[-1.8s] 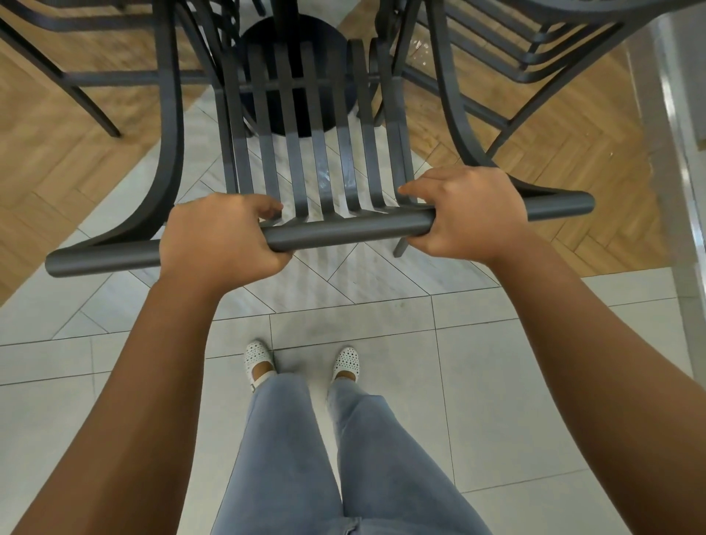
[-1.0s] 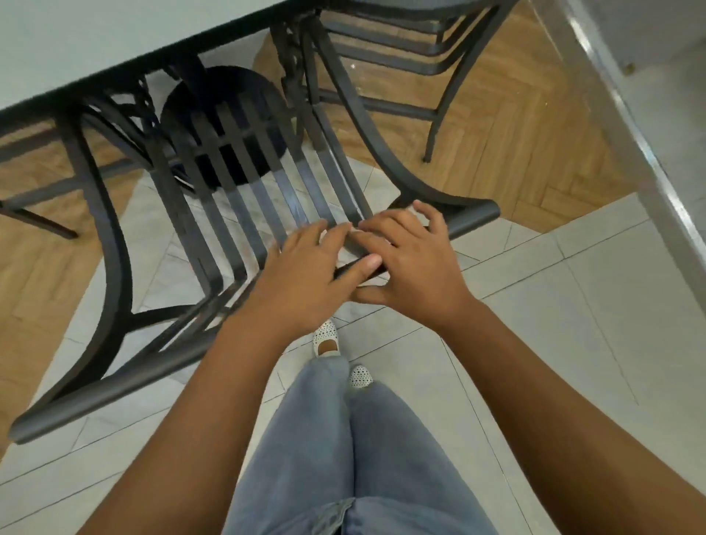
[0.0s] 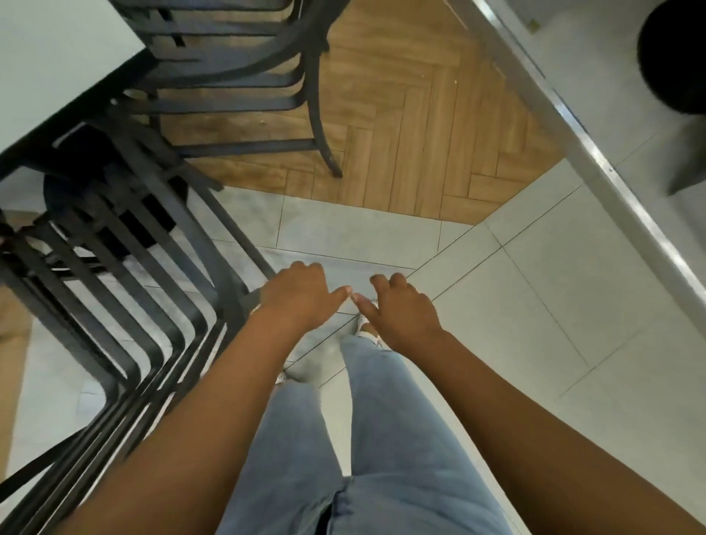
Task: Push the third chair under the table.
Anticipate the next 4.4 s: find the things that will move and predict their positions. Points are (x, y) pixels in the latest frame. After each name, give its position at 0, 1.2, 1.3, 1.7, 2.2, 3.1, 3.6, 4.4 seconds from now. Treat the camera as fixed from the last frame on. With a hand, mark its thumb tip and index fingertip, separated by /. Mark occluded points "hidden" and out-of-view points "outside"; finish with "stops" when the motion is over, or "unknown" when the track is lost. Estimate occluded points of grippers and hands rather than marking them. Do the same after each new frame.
dark gray slatted armchair: (237, 55) (237, 55) (237, 55) (237, 55) (241, 24) (246, 18) (251, 21) outside
left hand: (350, 284)/(317, 271) outside outside outside outside outside outside outside
right hand: (355, 293)/(375, 271) (412, 79)/(412, 50) (414, 66)/(411, 39) outside outside outside outside outside

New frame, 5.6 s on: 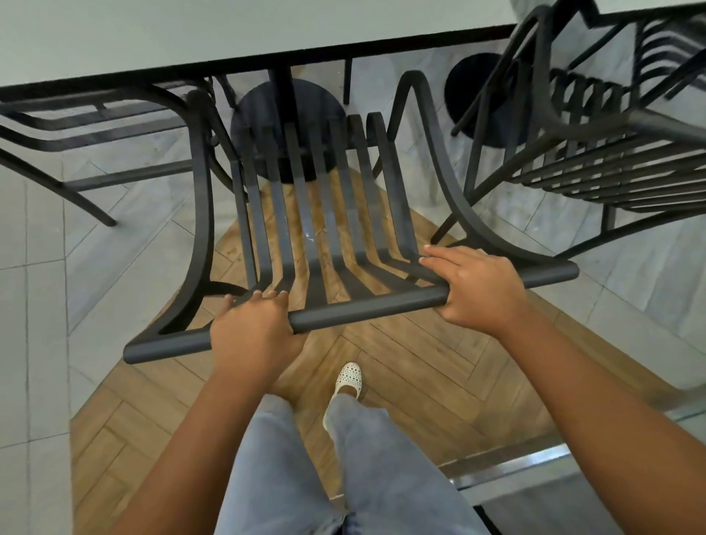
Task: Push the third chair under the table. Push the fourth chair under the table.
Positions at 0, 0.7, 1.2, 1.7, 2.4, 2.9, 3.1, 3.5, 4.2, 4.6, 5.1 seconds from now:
dark gray slatted armchair: (331, 232) (327, 215) (324, 202) (320, 197) (327, 172) stops
left hand: (308, 317)/(291, 303) (300, 287)/(286, 267) (340, 246)/(290, 246) (346, 242)/(292, 234) (367, 214)/(323, 175) (512, 195)/(499, 168) (551, 199)/(536, 178) (604, 220)/(614, 199) outside outside outside
right hand: (436, 305)/(425, 263) (435, 264)/(419, 229) (412, 226)/(406, 191) (409, 187)/(413, 169) (439, 176)/(441, 163) (517, 192)/(548, 172) (527, 209)/(576, 185) (562, 240)/(602, 230) (665, 250)/(698, 246) outside outside

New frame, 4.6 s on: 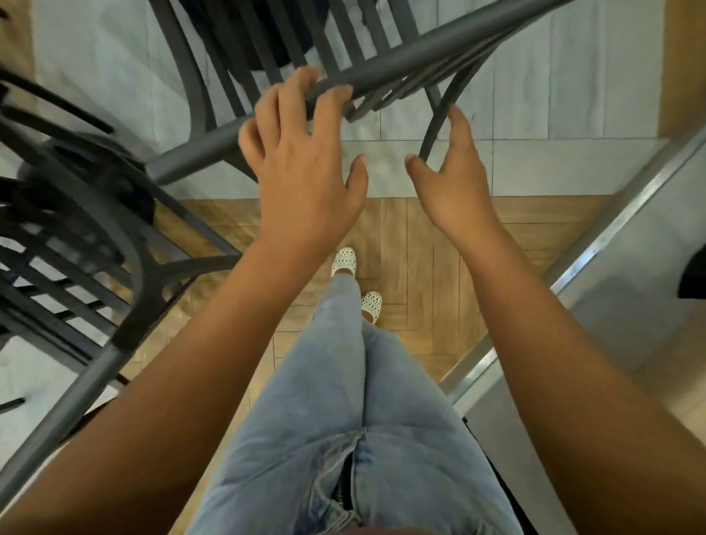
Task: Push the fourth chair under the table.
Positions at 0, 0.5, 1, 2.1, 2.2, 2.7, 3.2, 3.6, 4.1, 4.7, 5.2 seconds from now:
dark gray slatted armchair: (325, 50) (328, 51) (338, 75) (347, 61) (350, 57) (348, 44) (344, 12) (344, 0) (338, 5) (335, 5) (325, 22)
left hand: (359, 157)/(338, 98) (359, 102)/(320, 41) (367, 91)/(318, 70) (463, 32)/(397, 43) (470, 18)/(405, 35) outside/(408, 2) outside outside outside outside outside
right hand: (409, 151)/(452, 100) (439, 71)/(461, 7) (443, 60)/outside outside outside outside outside outside outside outside outside

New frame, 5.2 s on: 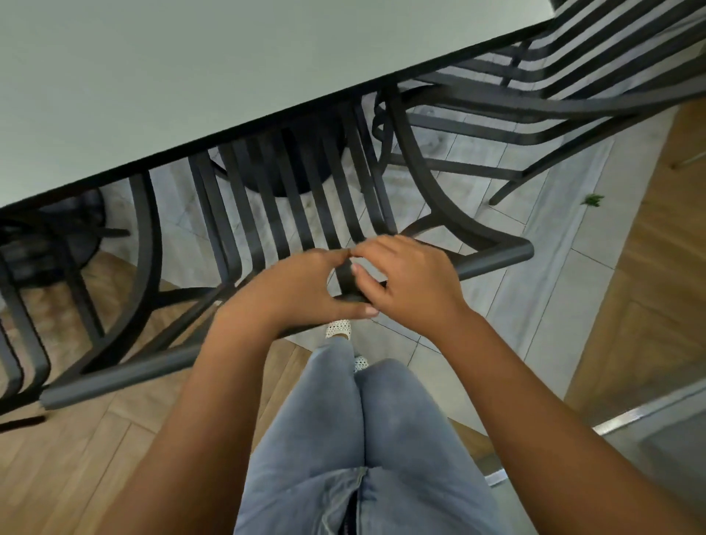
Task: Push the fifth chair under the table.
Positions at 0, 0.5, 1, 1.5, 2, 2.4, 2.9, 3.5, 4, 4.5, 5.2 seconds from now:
dark gray slatted armchair: (281, 221) (294, 235) stops
dark gray slatted armchair: (529, 94) (529, 94) (529, 94) (529, 94) (529, 94) (529, 94) (529, 54) (526, 47) (536, 44) (558, 29) outside
left hand: (377, 312)/(361, 251) (510, 226)/(489, 191) (644, 202)/(641, 147) outside outside outside outside outside outside outside outside
right hand: (356, 258)/(357, 254) (501, 200)/(502, 173) (633, 202)/(664, 168) outside outside outside outside outside outside outside outside

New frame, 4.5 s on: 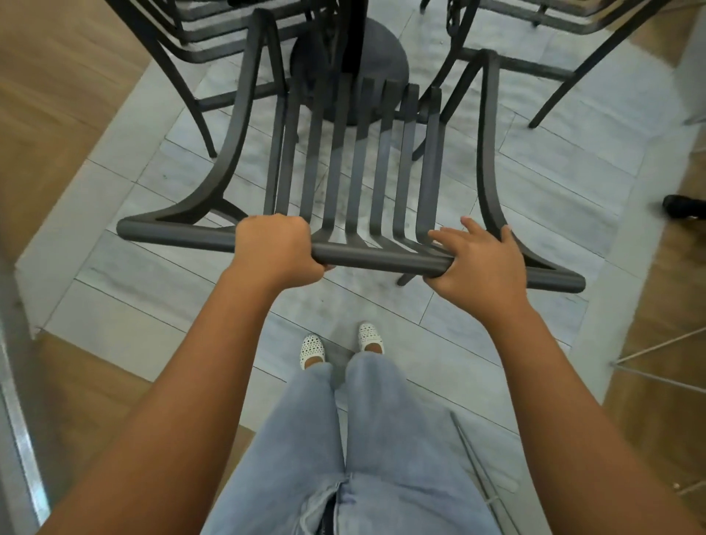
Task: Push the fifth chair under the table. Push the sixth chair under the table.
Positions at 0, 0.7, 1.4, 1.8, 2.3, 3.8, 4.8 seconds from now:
dark gray slatted armchair: (356, 188) (397, 182) (415, 155) (416, 157) (419, 153) (434, 143) (434, 143)
left hand: (335, 255)/(302, 245) (462, 247)/(429, 242) (509, 195)/(483, 191) (504, 197)/(484, 194) (523, 191)/(487, 192) (689, 81)/(647, 82) outside
right hand: (419, 270)/(425, 227) (542, 253)/(531, 201) (601, 180)/(574, 142) (600, 174)/(581, 144) (603, 173)/(583, 150) (681, 87)/(676, 69) outside

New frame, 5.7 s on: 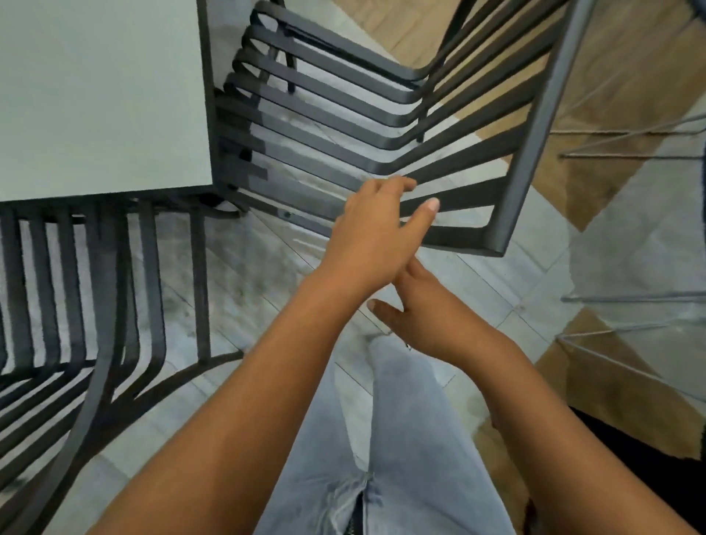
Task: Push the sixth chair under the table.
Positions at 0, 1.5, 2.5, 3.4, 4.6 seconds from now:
dark gray slatted armchair: (364, 127) (346, 134) (358, 126) (338, 74) (311, 73)
left hand: (433, 194)/(416, 176) (585, 73)/(478, 55) (570, 36)/(499, 67) outside outside
right hand: (361, 296)/(368, 243) (591, 2)/outside outside outside outside

